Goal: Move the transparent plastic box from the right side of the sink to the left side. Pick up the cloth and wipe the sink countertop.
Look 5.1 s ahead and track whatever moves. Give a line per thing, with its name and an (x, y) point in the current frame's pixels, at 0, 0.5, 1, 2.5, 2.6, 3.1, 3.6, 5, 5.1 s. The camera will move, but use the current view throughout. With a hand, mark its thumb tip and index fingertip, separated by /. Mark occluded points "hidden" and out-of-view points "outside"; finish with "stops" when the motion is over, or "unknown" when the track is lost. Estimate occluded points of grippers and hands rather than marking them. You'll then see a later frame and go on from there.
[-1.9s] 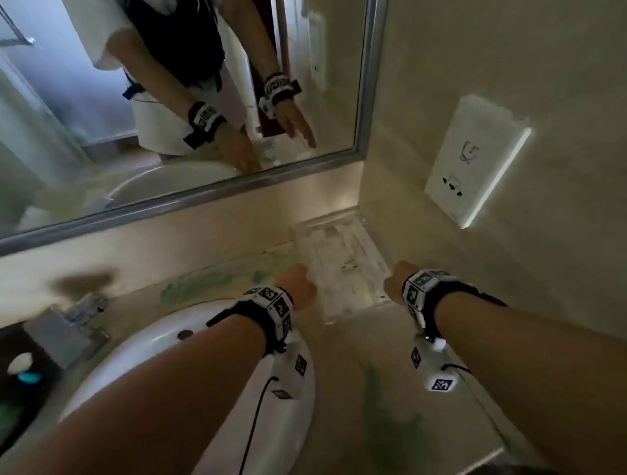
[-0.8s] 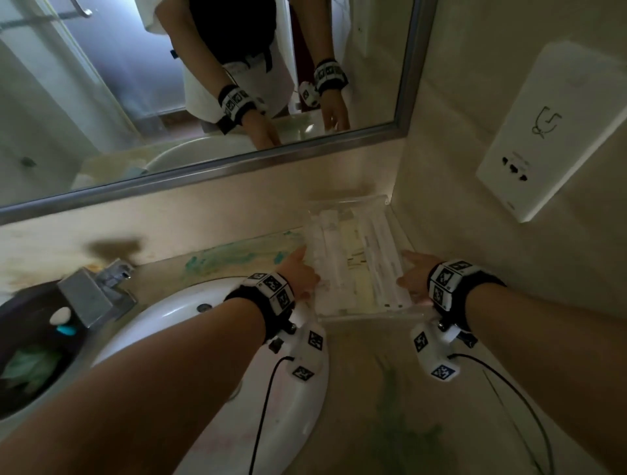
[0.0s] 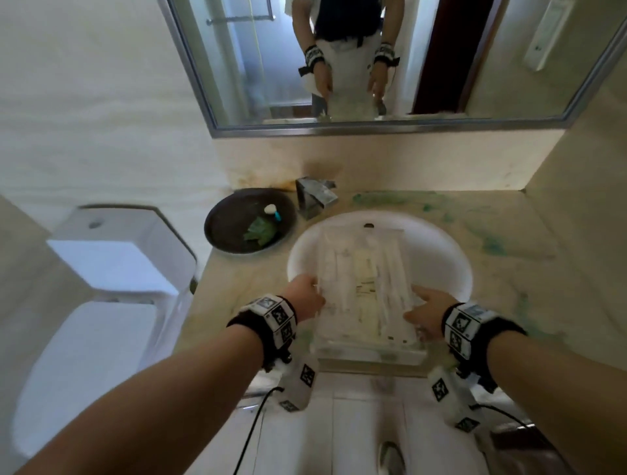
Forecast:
transparent plastic box: (365, 292) (235, 325) (214, 306) (359, 159) stops
dark green cloth: (260, 231) (260, 231) (260, 231) (281, 219) (304, 214) (389, 215) (372, 205) (349, 206) (342, 207)
left hand: (323, 299)/(321, 290) (209, 341)/(214, 335) (195, 329)/(206, 316) (282, 199)/(284, 206) (300, 201)/(305, 205) (384, 201)/(382, 200) (354, 202)/(357, 199) (354, 208)/(353, 197) (348, 209)/(345, 200)
right hand: (405, 316)/(413, 286) (289, 345)/(304, 312) (269, 341)/(278, 307) (324, 233)/(326, 226) (331, 220)/(338, 216) (393, 206)/(390, 203) (412, 204)/(415, 198) (416, 222)/(406, 208) (416, 222)/(407, 208)

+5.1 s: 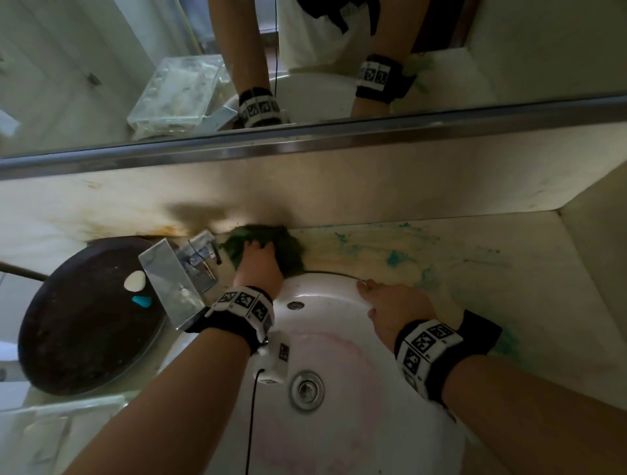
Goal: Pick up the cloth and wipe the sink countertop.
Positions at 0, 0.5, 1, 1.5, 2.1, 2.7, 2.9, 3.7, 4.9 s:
dark green cloth: (265, 248) (307, 245) (270, 245) (345, 246) (303, 245) (306, 248) (327, 246) (315, 255) (280, 247)
left hand: (268, 263)/(266, 241) (313, 253)/(307, 234) (293, 252)/(264, 235) (348, 259)/(349, 231) (308, 252)/(293, 227) (315, 257)/(300, 234) (335, 256)/(326, 227) (297, 258)/(298, 240) (298, 254)/(286, 237)
right hand: (371, 306)/(357, 270) (371, 306)/(356, 273) (370, 305)/(356, 273) (369, 304)/(356, 276) (371, 308)/(356, 273) (382, 318)/(371, 280) (389, 323)/(377, 286) stops

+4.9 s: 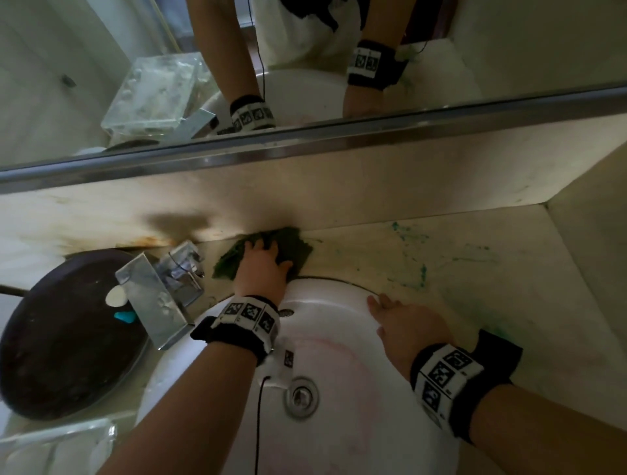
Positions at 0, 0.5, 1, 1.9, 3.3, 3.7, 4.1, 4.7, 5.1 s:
dark green cloth: (266, 253) (250, 254) (337, 254) (306, 252) (457, 233) (413, 244) (457, 227) (512, 226) (510, 218)
left hand: (285, 259)/(272, 242) (271, 258)/(259, 242) (357, 266)/(353, 243) (332, 263)/(323, 242) (372, 279)/(336, 241) (373, 277)/(338, 239) (371, 278)/(339, 241) (372, 276)/(340, 240) (367, 272)/(344, 243)
right hand: (382, 330)/(367, 289) (384, 328)/(367, 291) (382, 328)/(367, 292) (408, 347)/(384, 305) (425, 259)/(430, 226) (365, 283)/(359, 246) (422, 255)/(411, 222) (522, 253)/(508, 215) (517, 247)/(504, 209)

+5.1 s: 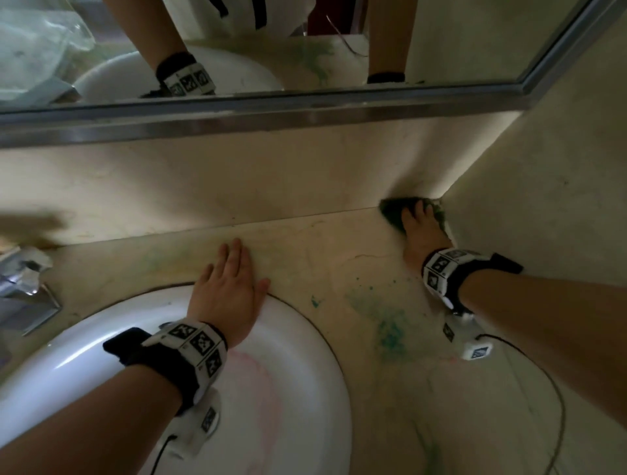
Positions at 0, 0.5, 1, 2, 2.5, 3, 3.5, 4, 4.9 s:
dark green cloth: (409, 214) (326, 301) (307, 282) (314, 228) (387, 230) (303, 238) (292, 268) (369, 369) (383, 280)
left hand: (264, 274)/(243, 242) (262, 274)/(239, 243) (263, 276)/(239, 241) (260, 272)/(236, 238) (260, 272)/(238, 238) (261, 272)/(239, 239) (260, 272)/(240, 240) (334, 303)/(310, 271) (335, 306)/(317, 268)
right hand: (414, 242)/(404, 205) (324, 347)/(319, 320) (290, 332)/(289, 290) (319, 248)/(311, 222) (401, 254)/(389, 224) (316, 258)/(295, 231) (329, 282)/(286, 251) (381, 405)/(349, 369) (407, 317)/(384, 269)

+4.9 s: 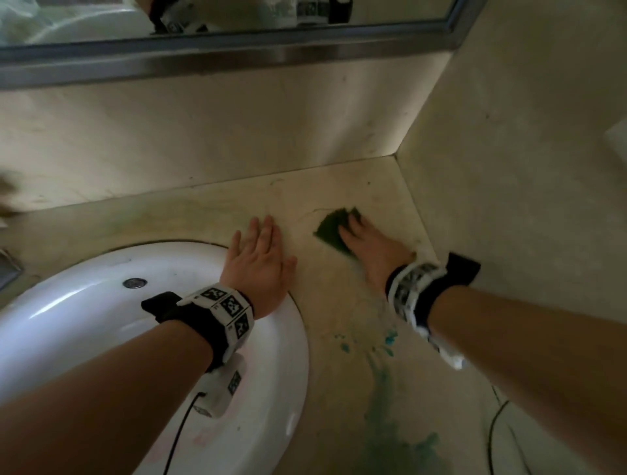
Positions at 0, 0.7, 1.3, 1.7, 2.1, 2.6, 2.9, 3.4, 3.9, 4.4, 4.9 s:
dark green cloth: (339, 230) (376, 174) (313, 256) (324, 335) (337, 307) (351, 313) (359, 294) (338, 294) (344, 311) (379, 386) (379, 353)
left hand: (292, 254)/(275, 222) (293, 253)/(277, 223) (294, 258)/(278, 227) (296, 262)/(278, 231) (304, 274)/(290, 243) (304, 275)/(291, 243) (304, 275)/(291, 243) (305, 276)/(291, 246) (315, 300)/(298, 266) stops
right hand: (362, 262)/(340, 219) (387, 201)/(381, 165) (339, 271)/(310, 245) (346, 345)/(312, 320) (354, 276)/(360, 267) (363, 292)/(364, 269) (345, 298)/(367, 258) (305, 308)/(309, 267) (322, 329)/(321, 281) (361, 396)/(385, 346) (366, 359)/(384, 320)

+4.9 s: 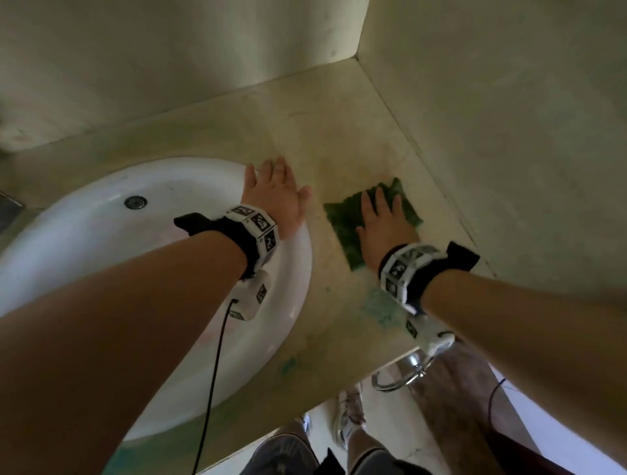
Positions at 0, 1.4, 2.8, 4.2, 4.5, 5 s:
dark green cloth: (368, 220) (370, 189) (353, 237) (412, 316) (405, 315) (360, 329)
left hand: (305, 187)/(284, 165) (321, 196)/(305, 172) (333, 223)/(315, 200) (333, 229)/(314, 203) (340, 233)/(320, 205) (420, 344)/(399, 296)
right hand: (358, 225)/(368, 193) (374, 209)/(365, 158) (356, 255)/(324, 224) (431, 344)/(392, 288) (401, 352)/(379, 294) (420, 302)/(419, 263)

